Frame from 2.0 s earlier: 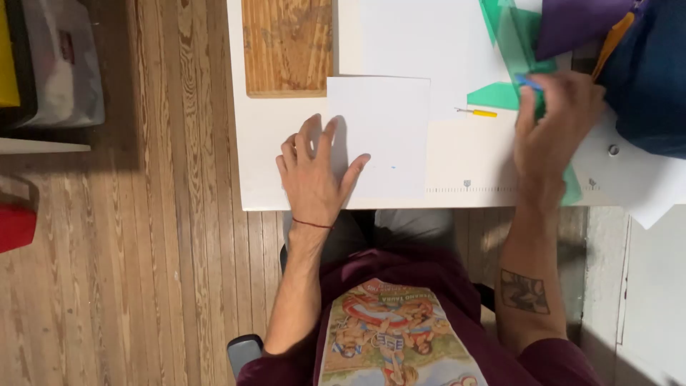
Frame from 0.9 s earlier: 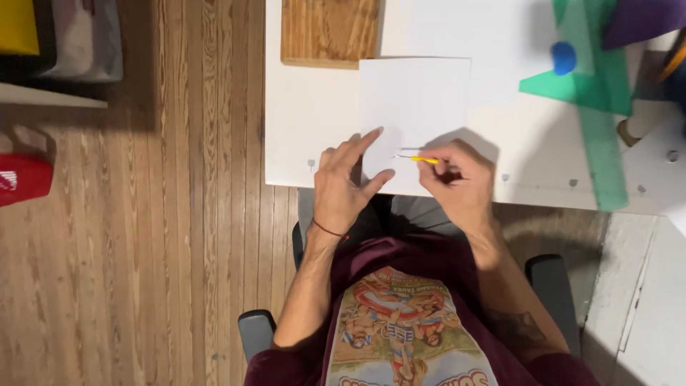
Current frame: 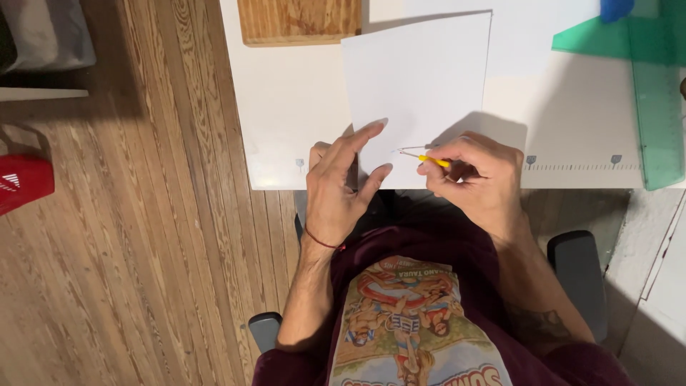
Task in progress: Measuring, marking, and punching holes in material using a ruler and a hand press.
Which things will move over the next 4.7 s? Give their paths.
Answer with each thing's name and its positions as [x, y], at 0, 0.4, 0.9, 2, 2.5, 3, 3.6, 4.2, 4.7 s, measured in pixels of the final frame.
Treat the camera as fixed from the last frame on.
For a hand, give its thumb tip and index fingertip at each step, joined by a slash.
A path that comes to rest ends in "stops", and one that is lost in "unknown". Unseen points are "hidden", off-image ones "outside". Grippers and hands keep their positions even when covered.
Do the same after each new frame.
yellow-handled seam ripper: [428, 159] [427, 157] [422, 150] [414, 154] [412, 169] [409, 171] [409, 170] [412, 172] [415, 177]
right hand: [423, 158]/[431, 153] [423, 156]/[431, 154] [429, 145]/[422, 151] [420, 152]/[416, 152] [410, 173]/[421, 181] [409, 172]/[415, 173] [409, 172]/[413, 173] [411, 173]/[418, 172] [414, 179]/[422, 186]

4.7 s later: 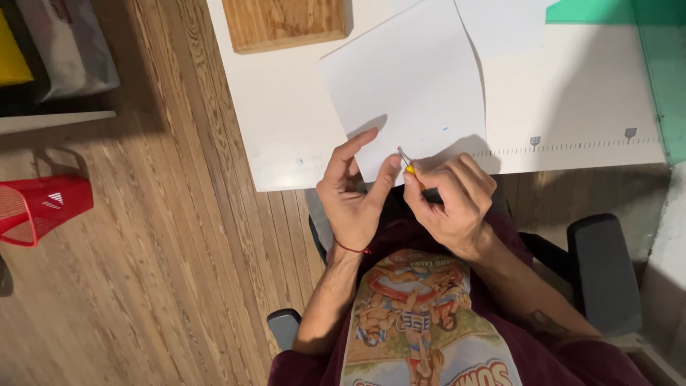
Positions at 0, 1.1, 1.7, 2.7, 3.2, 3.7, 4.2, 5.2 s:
folded white paper sheet: [409, 91] [404, 90] [405, 89] [393, 92] [392, 93] [389, 95] [397, 93] [346, 137]
yellow-handled seam ripper: [411, 168] [409, 167] [409, 164] [415, 115] [408, 119] [406, 121] [445, 96] [422, 168]
left hand: [396, 159]/[370, 129] [396, 155]/[358, 130] [393, 150]/[362, 123] [392, 154]/[362, 125] [389, 149]/[359, 121] [390, 148]/[359, 123] [383, 151]/[358, 126] [390, 180]/[362, 166]
right hand: [409, 170]/[418, 176] [406, 167]/[412, 171] [406, 163]/[416, 168] [410, 116]/[408, 121] [403, 121]/[406, 128] [401, 125]/[403, 135] [444, 90]/[441, 98] [412, 172]/[412, 159]

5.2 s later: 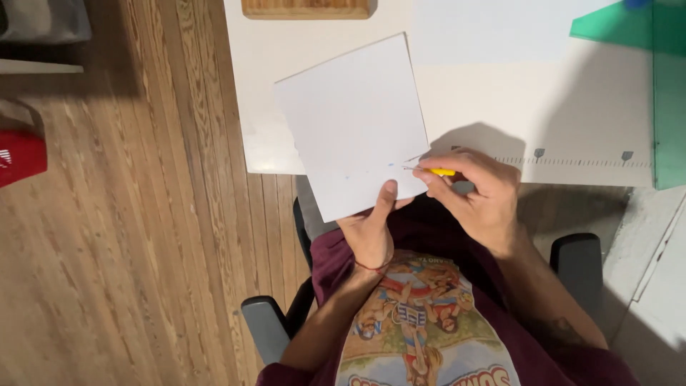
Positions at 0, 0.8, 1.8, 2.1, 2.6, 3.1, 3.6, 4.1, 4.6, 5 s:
folded white paper sheet: [354, 129] [366, 138] [374, 140] [371, 139] [379, 140] [379, 138] [377, 136] stops
yellow-handled seam ripper: [432, 170] [424, 176] [410, 176] [408, 179] [410, 183] [410, 183] [416, 197] [413, 194] stops
left hand: [394, 178]/[366, 160] [395, 179]/[370, 168] [413, 183]/[373, 161] [411, 183]/[373, 160] [412, 185]/[376, 158] [419, 184]/[378, 158] [412, 182]/[382, 167] [403, 178]/[376, 162] stops
right hand: [420, 174]/[423, 161] [408, 174]/[410, 169] [412, 176]/[404, 175] [411, 180]/[408, 175] [409, 181]/[407, 178] [406, 184]/[401, 178] [413, 195]/[414, 191] [410, 189]/[412, 189] [405, 186]/[409, 185] [402, 185]/[408, 184]

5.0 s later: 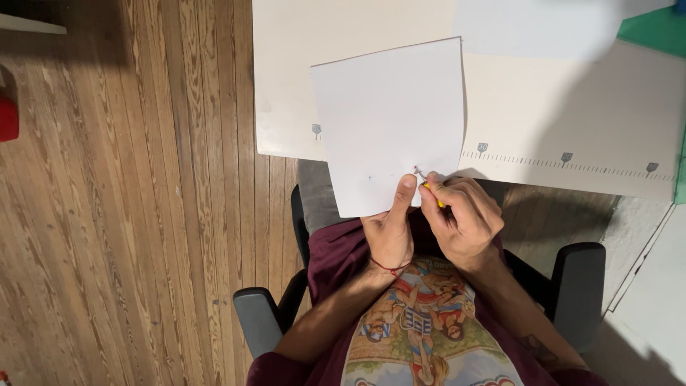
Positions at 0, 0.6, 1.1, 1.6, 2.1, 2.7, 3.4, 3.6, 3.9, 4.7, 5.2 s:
yellow-handled seam ripper: [430, 188] [443, 176] [434, 160] [419, 153] [419, 155] [421, 153] [437, 194] [434, 192] [438, 188] [447, 181] [445, 180]
left hand: [417, 174]/[389, 155] [408, 177]/[394, 163] [404, 181]/[412, 183] [403, 180]/[398, 166] [402, 177]/[391, 158] [403, 179]/[388, 159] [414, 174]/[384, 152] [416, 173]/[384, 150] [412, 170]/[385, 148] [428, 181]/[398, 154] [430, 181]/[402, 155]
right hand: [421, 181]/[427, 180] [443, 176]/[437, 164] [435, 171]/[422, 167] [417, 170]/[411, 169] [419, 172]/[412, 172] [420, 170]/[418, 173] [433, 194]/[440, 199] [431, 190]/[439, 198] [435, 192]/[443, 190] [447, 178]/[445, 177] [442, 178]/[440, 179]

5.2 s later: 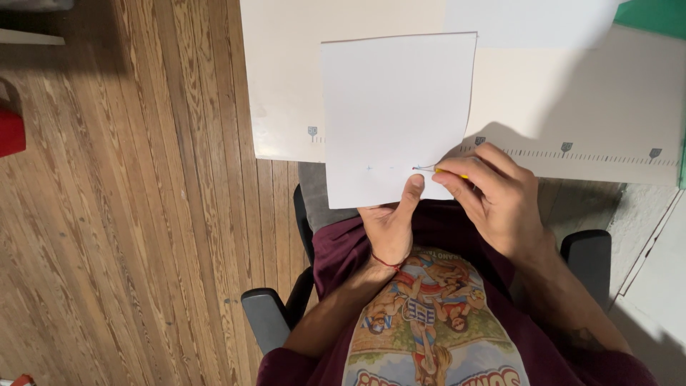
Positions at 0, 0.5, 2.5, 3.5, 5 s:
folded white paper sheet: [397, 120] [399, 120] [402, 123] [448, 160] [409, 107]
left hand: [428, 173]/[398, 148] [429, 173]/[403, 149] [392, 178]/[383, 152] [417, 195]/[425, 166] [404, 159]/[395, 160]
right hand: [439, 169]/[437, 170] [439, 167]/[440, 171] outside [432, 181]/[433, 187] [454, 168]/[452, 147]

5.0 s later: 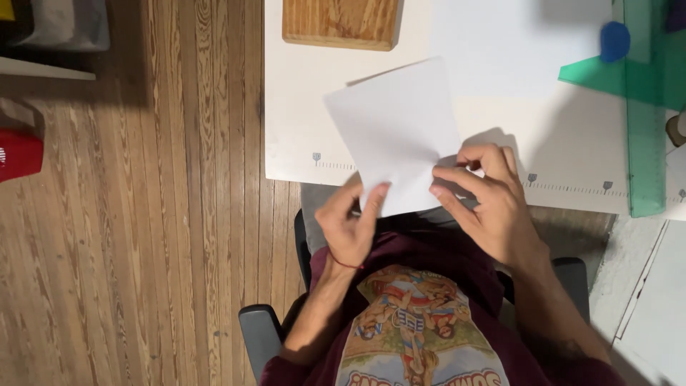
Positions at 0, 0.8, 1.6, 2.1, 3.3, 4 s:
folded white paper sheet: [399, 139] [385, 131] [377, 138] [431, 177] [365, 133] [357, 143]
left hand: [395, 183]/[387, 183] [368, 184]/[364, 183] [365, 206]/[366, 210] [374, 223]/[385, 197] [351, 165]/[325, 137] [329, 174]/[317, 131]
right hand: [437, 190]/[435, 172] [495, 170]/[492, 143] [414, 235]/[381, 194] [376, 248]/[402, 248] outside outside

